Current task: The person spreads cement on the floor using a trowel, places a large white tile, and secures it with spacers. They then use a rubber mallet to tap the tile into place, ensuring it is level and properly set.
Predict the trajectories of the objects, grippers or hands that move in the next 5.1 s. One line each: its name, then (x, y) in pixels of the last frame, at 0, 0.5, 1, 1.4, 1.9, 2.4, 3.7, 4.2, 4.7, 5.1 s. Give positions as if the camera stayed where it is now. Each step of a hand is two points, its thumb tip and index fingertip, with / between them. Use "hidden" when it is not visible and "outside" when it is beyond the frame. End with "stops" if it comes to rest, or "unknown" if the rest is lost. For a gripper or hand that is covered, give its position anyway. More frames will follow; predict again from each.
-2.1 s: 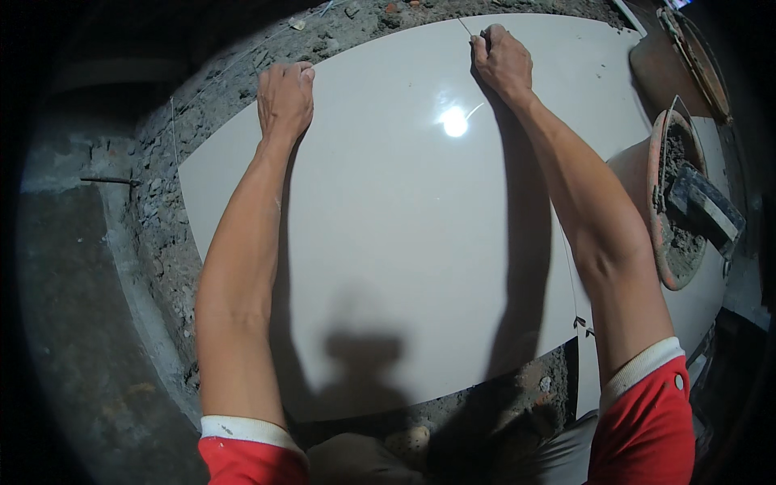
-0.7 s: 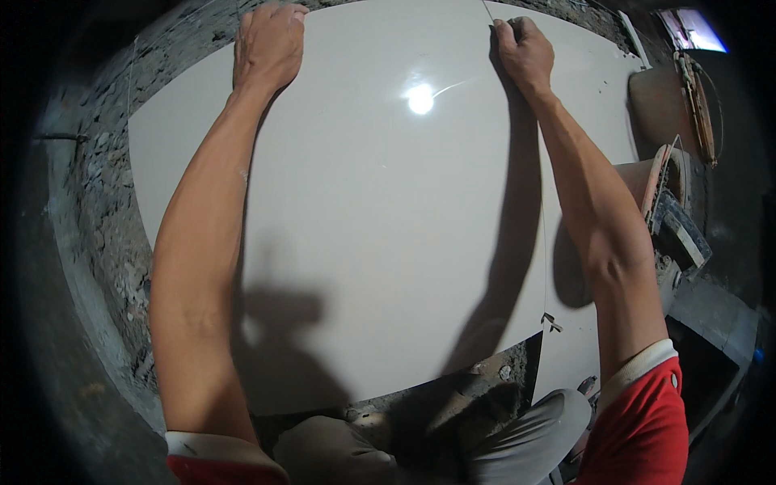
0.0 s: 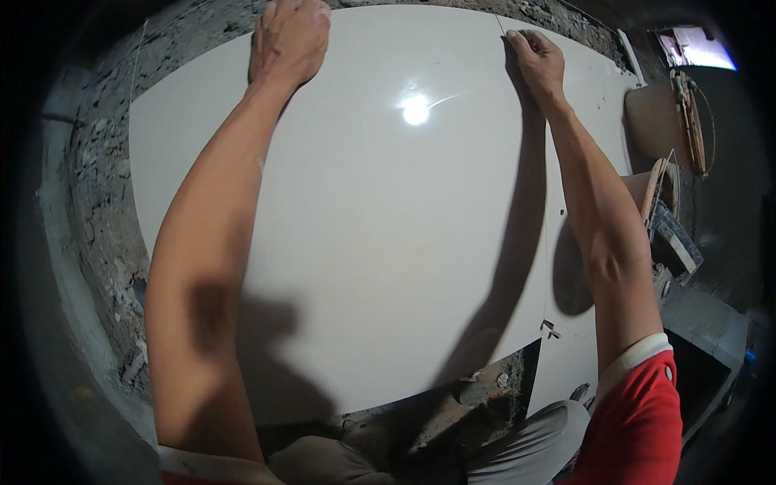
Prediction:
left hand: (321, 17)/(313, 20) (316, 10)/(311, 16) (317, 10)/(310, 18) (315, 13)/(310, 21) (318, 11)/(312, 18) (323, 7)/(317, 5) (467, 304)/(499, 279) (503, 296)/(530, 271) (509, 298)/(529, 269) (519, 310)/(537, 285)
right hand: (510, 34)/(513, 39) (505, 27)/(513, 34) (508, 29)/(518, 31) (502, 30)/(509, 33) (508, 25)/(517, 28) (505, 34)/(517, 23) (503, 418)/(506, 404) (473, 418)/(484, 400) stops

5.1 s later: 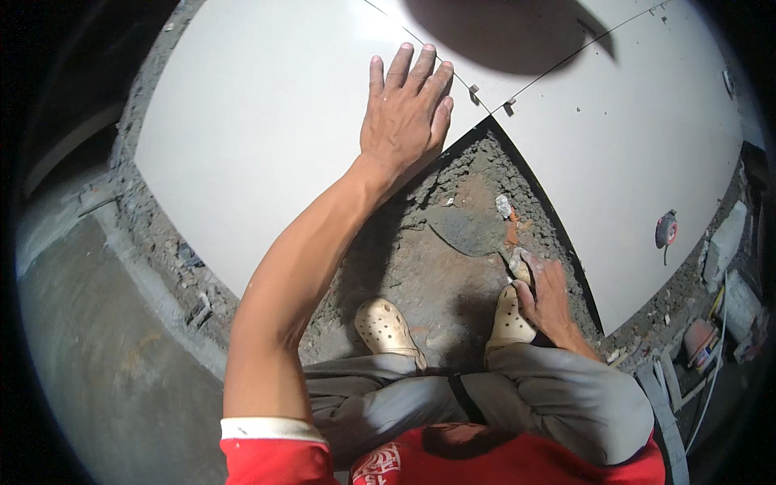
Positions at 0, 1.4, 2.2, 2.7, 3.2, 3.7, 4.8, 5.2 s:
left hand: (444, 101)/(445, 63) (431, 96)/(417, 56) (452, 96)/(415, 52) (454, 100)/(415, 55) (465, 89)/(427, 56) (225, 295)/(210, 283) (295, 356)/(277, 348) (251, 281)/(239, 277)
right hand: (520, 286)/(528, 256) (564, 299)/(570, 287) (602, 363)/(605, 359) (608, 358)/(614, 355) (643, 352)/(651, 345) (690, 269)/(697, 256) (600, 182)/(592, 161) (600, 233)/(594, 216)

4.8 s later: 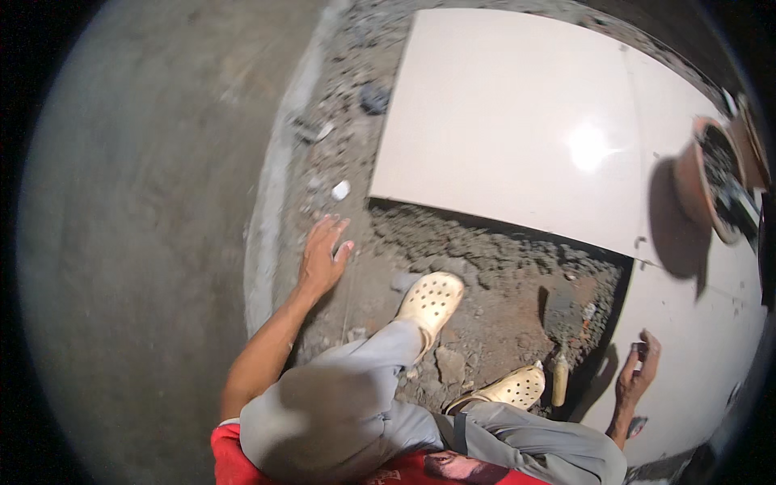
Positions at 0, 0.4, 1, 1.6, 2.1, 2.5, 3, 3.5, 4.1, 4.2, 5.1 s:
left hand: (346, 244)/(343, 223) (388, 167)/(377, 154) (389, 151)/(378, 144) (357, 144)/(357, 146) (378, 162)/(373, 164) (378, 165)/(374, 168) (369, 156)/(367, 151) (358, 218)/(376, 193) (419, 129)/(409, 123) (450, 104)/(435, 100) (528, 200)/(552, 177)
right hand: (638, 349)/(646, 334) (607, 385)/(612, 372) (598, 370)/(600, 359) (593, 378)/(592, 368) (592, 379)/(590, 371) (590, 376)/(589, 368) (586, 380)/(586, 371) (573, 387)/(577, 377) (476, 462)/(482, 456) outside/(469, 483) outside

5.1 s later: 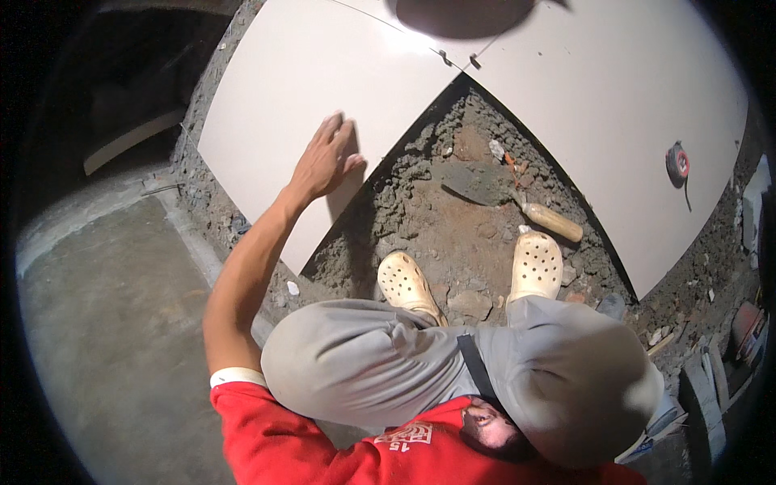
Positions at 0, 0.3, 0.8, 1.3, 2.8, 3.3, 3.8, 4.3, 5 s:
rubber mallet with wooden handle: (612, 308) (613, 304) (627, 293) (567, 173) (269, 32) (266, 36) (397, 68) (409, 115) (405, 126)
left hand: (359, 155)/(352, 120) (422, 94)/(429, 67) (419, 73)/(428, 49) (374, 27)/(359, 6) (365, 18)/(363, 13) (362, 14)/(356, 5) (403, 51)/(405, 26) (420, 63)/(429, 44) (420, 61)/(426, 43)
right hand: (644, 331)/(653, 325) (645, 334)/(651, 328) (603, 336)/(613, 334) (587, 218)/(597, 209) (299, 24)/(317, 16) (298, 27)/(314, 22) (478, 93)/(483, 78) (492, 143)/(498, 126) (488, 153)/(494, 139)

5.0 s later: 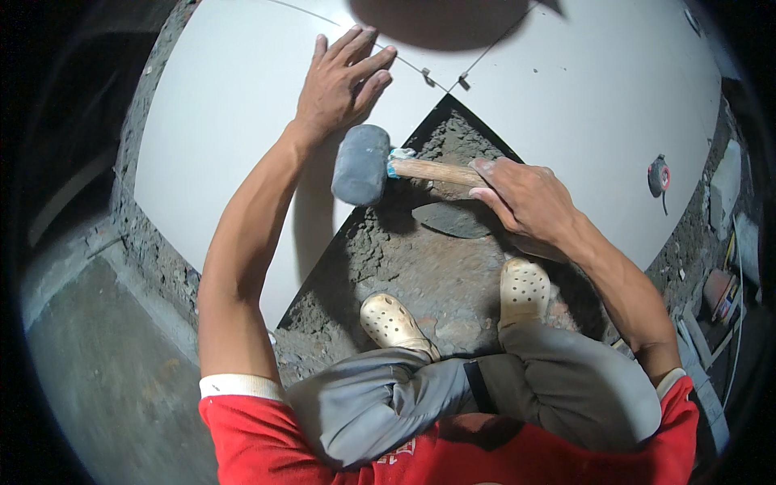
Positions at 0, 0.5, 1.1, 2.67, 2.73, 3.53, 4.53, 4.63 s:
rubber mallet with wooden handle: (380, 166) (412, 118) (171, 124) (121, 158) (133, 161) (124, 148) (209, 132) (209, 144)
left hand: (387, 76)/(394, 52) (286, 170)/(261, 141) (240, 167)/(196, 161) (239, 180)/(219, 175) (235, 178)/(217, 176) (236, 177)/(205, 169) (260, 171)/(212, 160) (270, 177)/(219, 160)
right hand: (479, 193)/(480, 170) (490, 169)/(491, 168) (240, 116)/(254, 108) (161, 146)/(176, 133) (165, 148)/(178, 133) (164, 135)/(181, 121) (284, 157)/(286, 142) (293, 176)/(297, 163)

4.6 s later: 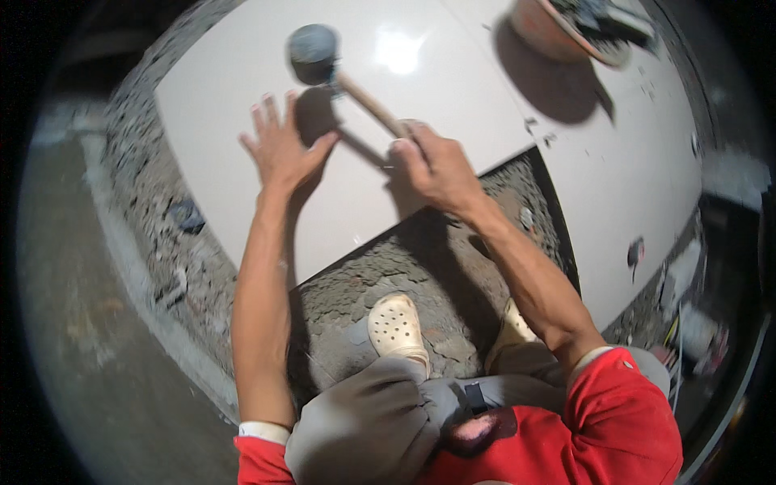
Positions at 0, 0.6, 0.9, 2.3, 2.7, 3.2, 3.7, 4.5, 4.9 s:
rubber mallet with wooden handle: (327, 67) (407, 83) (419, 88) (474, 72) (468, 83) (473, 89) (468, 80) (461, 93) (467, 94)
left hand: (335, 139)/(290, 95) (405, 214)/(389, 158) (405, 205)/(397, 155) (449, 72)/(466, 45) (439, 74)/(457, 37) (445, 68)/(467, 41) (448, 57)/(464, 42) (453, 59)/(467, 43) (451, 70)/(466, 48)
right hand: (403, 144)/(400, 136) (453, 187)/(450, 184) (459, 190)/(458, 175) (502, 178)/(502, 156) (505, 178)/(505, 157) (501, 187)/(504, 168) (501, 187)/(505, 165) (493, 190)/(496, 170) (498, 189)/(501, 169)

